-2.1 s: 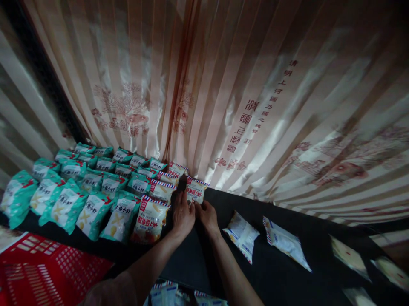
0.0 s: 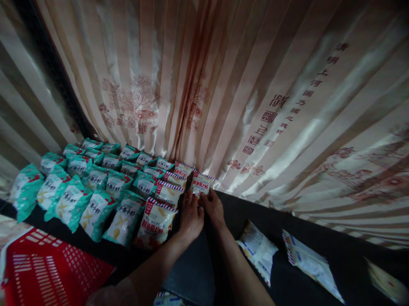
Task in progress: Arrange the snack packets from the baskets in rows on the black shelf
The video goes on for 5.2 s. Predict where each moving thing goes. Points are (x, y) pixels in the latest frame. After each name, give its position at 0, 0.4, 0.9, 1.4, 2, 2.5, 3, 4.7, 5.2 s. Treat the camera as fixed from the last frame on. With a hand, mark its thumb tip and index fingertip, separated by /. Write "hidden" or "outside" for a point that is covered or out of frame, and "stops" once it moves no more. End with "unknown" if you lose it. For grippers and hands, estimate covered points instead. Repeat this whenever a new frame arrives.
left hand: (199, 209)/(197, 196) (199, 209)/(197, 196) (199, 208)/(197, 196) (199, 208)/(197, 196) (200, 210)/(199, 197) (204, 244)/(212, 230) outside outside outside
right hand: (203, 193)/(206, 188) (204, 194)/(207, 188) (204, 193)/(207, 188) (204, 191)/(207, 186) (207, 196)/(212, 191) (218, 232)/(218, 219) outside outside outside

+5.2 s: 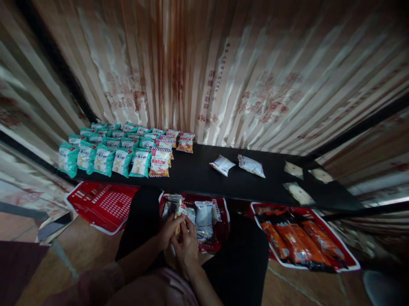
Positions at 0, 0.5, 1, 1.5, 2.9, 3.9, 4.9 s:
red and cream snack packet with striped edges: (179, 216) (179, 217) (184, 225) (186, 221) (193, 203) (196, 171) (192, 153)
left hand: (184, 215)/(185, 216) (181, 211)/(182, 212) (185, 215)/(186, 216) (189, 220)/(185, 213) (189, 205)/(186, 196) (190, 179)/(187, 172) (188, 167)/(186, 158)
right hand: (175, 233)/(179, 218) (179, 229)/(176, 222) (193, 224)/(190, 220) (191, 222)/(193, 215) (197, 210)/(195, 207) (196, 178)/(196, 177) (192, 160)/(193, 160)

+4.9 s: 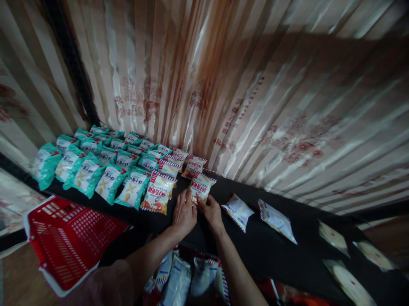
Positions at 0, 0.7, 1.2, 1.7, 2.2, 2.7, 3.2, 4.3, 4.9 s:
red and cream snack packet with striped edges: (200, 188) (196, 176) (194, 174) (194, 173) (193, 172) (192, 172) (191, 174) (190, 179) (190, 179)
left hand: (192, 206)/(191, 192) (194, 203)/(192, 188) (190, 200)/(191, 185) (190, 199)/(190, 186) (189, 199)/(189, 185) (189, 199)/(189, 185) (189, 200)/(191, 186) (190, 290)/(204, 277) (190, 279)/(194, 264)
right hand: (199, 197)/(199, 195) (196, 187)/(196, 186) (194, 184)/(194, 183) (197, 179)/(200, 174) (197, 176)/(196, 174) (193, 176)/(194, 173) (198, 184)/(204, 181) (211, 290)/(209, 272) (208, 290)/(213, 272)

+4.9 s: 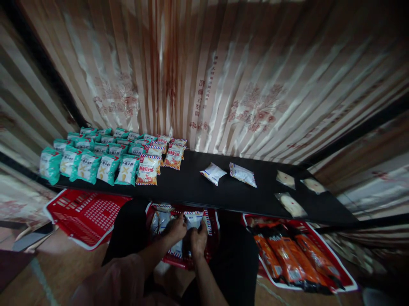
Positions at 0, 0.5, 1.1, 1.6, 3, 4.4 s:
red and cream snack packet with striped edges: (194, 223) (192, 225) (188, 222) (181, 217) (177, 222) (176, 222)
right hand: (196, 228)/(200, 219) (198, 230)/(201, 220) (198, 226)/(199, 218) (191, 224)/(193, 217) (180, 228)/(181, 219) (179, 231)/(183, 220)

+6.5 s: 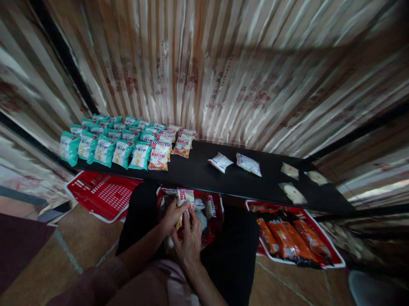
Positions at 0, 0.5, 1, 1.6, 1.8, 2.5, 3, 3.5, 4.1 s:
red and cream snack packet with striped edges: (185, 207) (184, 205) (186, 210) (188, 202) (188, 201) (186, 190) (188, 181) (188, 171) (189, 161)
left hand: (190, 202)/(188, 199) (188, 200)/(184, 200) (188, 202)/(187, 200) (189, 208)/(188, 202) (188, 206)/(186, 201) (185, 194)/(184, 189) (183, 186)/(182, 182) (183, 176)/(181, 172) (183, 170)/(181, 164)
right hand: (175, 226)/(185, 210) (190, 216)/(191, 209) (193, 203)/(190, 202) (195, 196)/(194, 197) (195, 194)/(193, 195) (188, 198)/(189, 195) (189, 189)/(190, 187) (188, 177)/(190, 176) (188, 168)/(190, 167)

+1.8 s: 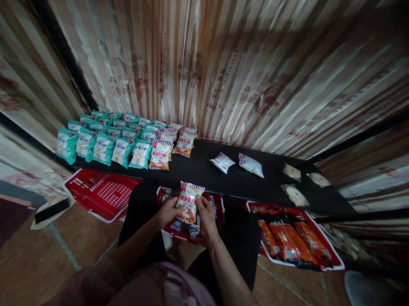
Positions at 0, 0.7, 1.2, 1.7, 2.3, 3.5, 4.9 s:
red and cream snack packet with striped edges: (189, 202) (188, 191) (190, 182) (189, 171) (191, 161) (185, 147) (184, 146)
left hand: (189, 208)/(187, 202) (187, 195)/(185, 190) (184, 187)/(183, 182) (184, 177)/(182, 172) (184, 170)/(182, 164) (185, 168)/(182, 157) (184, 165)/(181, 155)
right hand: (197, 196)/(194, 196) (190, 200)/(190, 196) (190, 190)/(191, 188) (190, 178)/(191, 177) (190, 168)/(192, 168) (185, 155)/(186, 155) (186, 148)/(191, 146)

